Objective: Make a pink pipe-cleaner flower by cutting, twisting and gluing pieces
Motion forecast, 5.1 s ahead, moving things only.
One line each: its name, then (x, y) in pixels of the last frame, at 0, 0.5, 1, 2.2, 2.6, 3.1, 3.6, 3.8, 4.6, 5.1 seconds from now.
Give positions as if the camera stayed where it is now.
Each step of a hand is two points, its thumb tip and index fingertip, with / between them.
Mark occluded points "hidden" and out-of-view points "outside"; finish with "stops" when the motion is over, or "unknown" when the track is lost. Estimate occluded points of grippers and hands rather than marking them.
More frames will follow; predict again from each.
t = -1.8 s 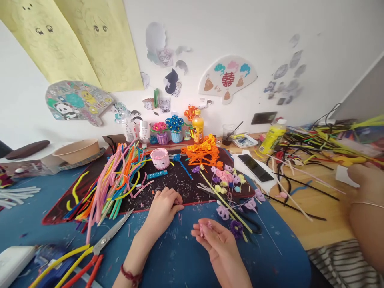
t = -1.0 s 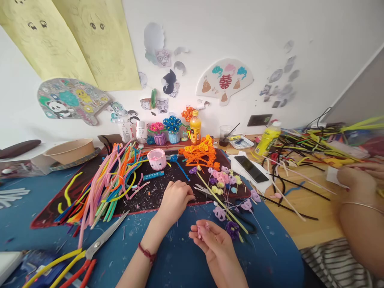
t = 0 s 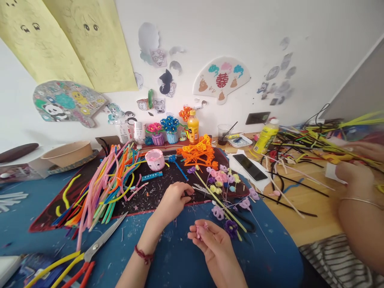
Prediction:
pink pipe-cleaner fluff wad: (201, 230) (201, 230) (202, 230) (198, 222) (195, 224) (192, 227) stops
left hand: (188, 198)/(194, 195) (192, 196)/(194, 200) (191, 197)/(194, 203) (192, 217)/(193, 222) (191, 228)/(198, 221) (192, 229)/(196, 211) (187, 227)/(189, 209) (185, 230)/(186, 222) (183, 231)/(184, 232) (145, 226)/(144, 229)
right hand: (200, 227)/(195, 223) (200, 226)/(196, 223) (201, 226)/(196, 223) (205, 219)/(195, 215) (204, 223)/(195, 215) (199, 229)/(192, 218) (200, 226)/(192, 216) (202, 222)/(194, 215) stops

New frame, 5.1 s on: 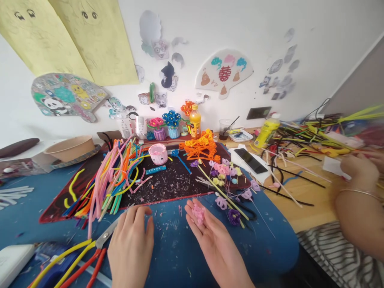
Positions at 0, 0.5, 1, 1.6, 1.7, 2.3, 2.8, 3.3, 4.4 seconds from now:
pink pipe-cleaner fluff wad: (199, 214) (195, 219) (192, 223) (197, 211) (198, 211) (194, 222) (194, 215) (195, 212) (197, 211)
left hand: (153, 215)/(152, 218) (187, 226)/(189, 229) (186, 222)/(186, 225) (140, 200)/(141, 203) (139, 198)/(141, 203) (189, 218)/(189, 223) (160, 194)/(162, 194) (176, 200)/(177, 205) (173, 189)/(175, 194)
right hand: (208, 209)/(197, 203) (203, 212)/(192, 207) (198, 216)/(188, 212) (203, 207)/(194, 202) (203, 208)/(195, 201) (195, 214)/(186, 209) (200, 212)/(189, 205) (201, 211)/(193, 204) (200, 226)/(199, 209)

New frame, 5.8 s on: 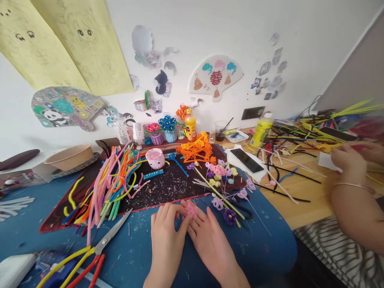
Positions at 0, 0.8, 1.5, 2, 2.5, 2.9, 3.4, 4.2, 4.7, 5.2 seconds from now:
pink pipe-cleaner fluff wad: (191, 208) (192, 211) (188, 210) (174, 202) (173, 194) (178, 193) (175, 197) (182, 197) (185, 196) (187, 193)
left hand: (187, 215)/(184, 219) (194, 218)/(190, 210) (187, 212)/(188, 215) (172, 203)/(171, 207) (176, 194)/(175, 196) (180, 201)/(177, 191) (175, 194)/(176, 198) (182, 201)/(184, 201) (187, 199)/(183, 197) (175, 194)/(179, 197)
right hand: (207, 204)/(191, 202) (207, 206)/(192, 202) (203, 208)/(190, 204) (193, 201)/(181, 203) (174, 190)/(174, 200) (177, 189)/(177, 197) (180, 193)/(175, 206) (189, 175)/(169, 177) (187, 174)/(170, 173) (188, 173)/(173, 172)

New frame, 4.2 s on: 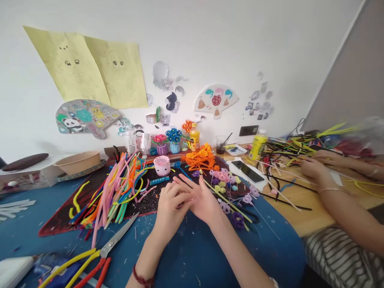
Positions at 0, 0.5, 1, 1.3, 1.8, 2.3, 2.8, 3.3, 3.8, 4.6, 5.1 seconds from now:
left hand: (194, 199)/(195, 200) (197, 199)/(193, 197) (188, 190)/(190, 196) (193, 200)/(194, 201) (189, 199)/(189, 203) (194, 197)/(195, 198) (191, 194)/(190, 197) (184, 191)/(185, 193) (181, 189)/(182, 191) (180, 189)/(180, 193) (174, 186)/(174, 190)
right hand: (198, 176)/(180, 177) (196, 177)/(181, 175) (197, 176)/(184, 174) (200, 174)/(186, 170) (202, 173)/(187, 169) (197, 175)/(184, 172) (189, 179)/(183, 175) (187, 184)/(185, 177) (186, 193)/(186, 175) (184, 190)/(184, 181) (182, 194)/(183, 183)

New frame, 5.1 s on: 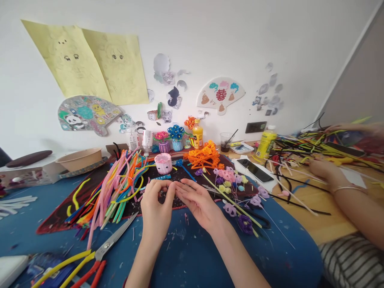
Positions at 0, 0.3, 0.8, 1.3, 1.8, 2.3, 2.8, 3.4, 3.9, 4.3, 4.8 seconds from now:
pink pipe-cleaner fluff wad: hidden hidden hidden (193, 204) (193, 205) hidden hidden (199, 202) (197, 200) (199, 200) (200, 198)
left hand: (173, 184)/(173, 189) (171, 184)/(172, 188) (177, 187)/(177, 191) (168, 184)/(168, 188) (162, 183)/(162, 186) (172, 185)/(172, 190) (161, 183)/(161, 186) (168, 186)/(168, 194) (180, 191)/(182, 191) (169, 187)/(165, 203) (176, 188)/(174, 198)
right hand: (182, 194)/(183, 182) (183, 189)/(182, 183) (180, 189)/(176, 193) (181, 188)/(178, 193) (183, 188)/(178, 193) (179, 193)/(174, 199) (179, 192)/(176, 200) (190, 180)/(189, 189) (196, 177)/(183, 178) (199, 178)/(190, 176) (200, 178)/(193, 175)

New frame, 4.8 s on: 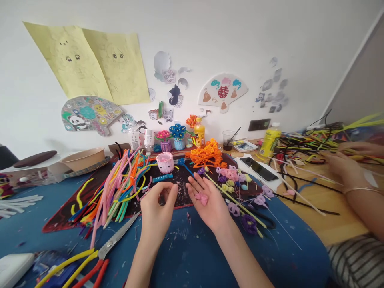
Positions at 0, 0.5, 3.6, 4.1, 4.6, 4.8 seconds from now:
pink pipe-cleaner fluff wad: (202, 198) (203, 195) hidden hidden (192, 185) (194, 183)
left hand: (177, 188)/(176, 197) (185, 200)/(198, 187) unknown
right hand: (202, 176)/(195, 174) (212, 171)/(199, 164) (209, 172)/(189, 164) (196, 163)/(184, 158) (194, 161)/(179, 160) (202, 158)/(184, 152)

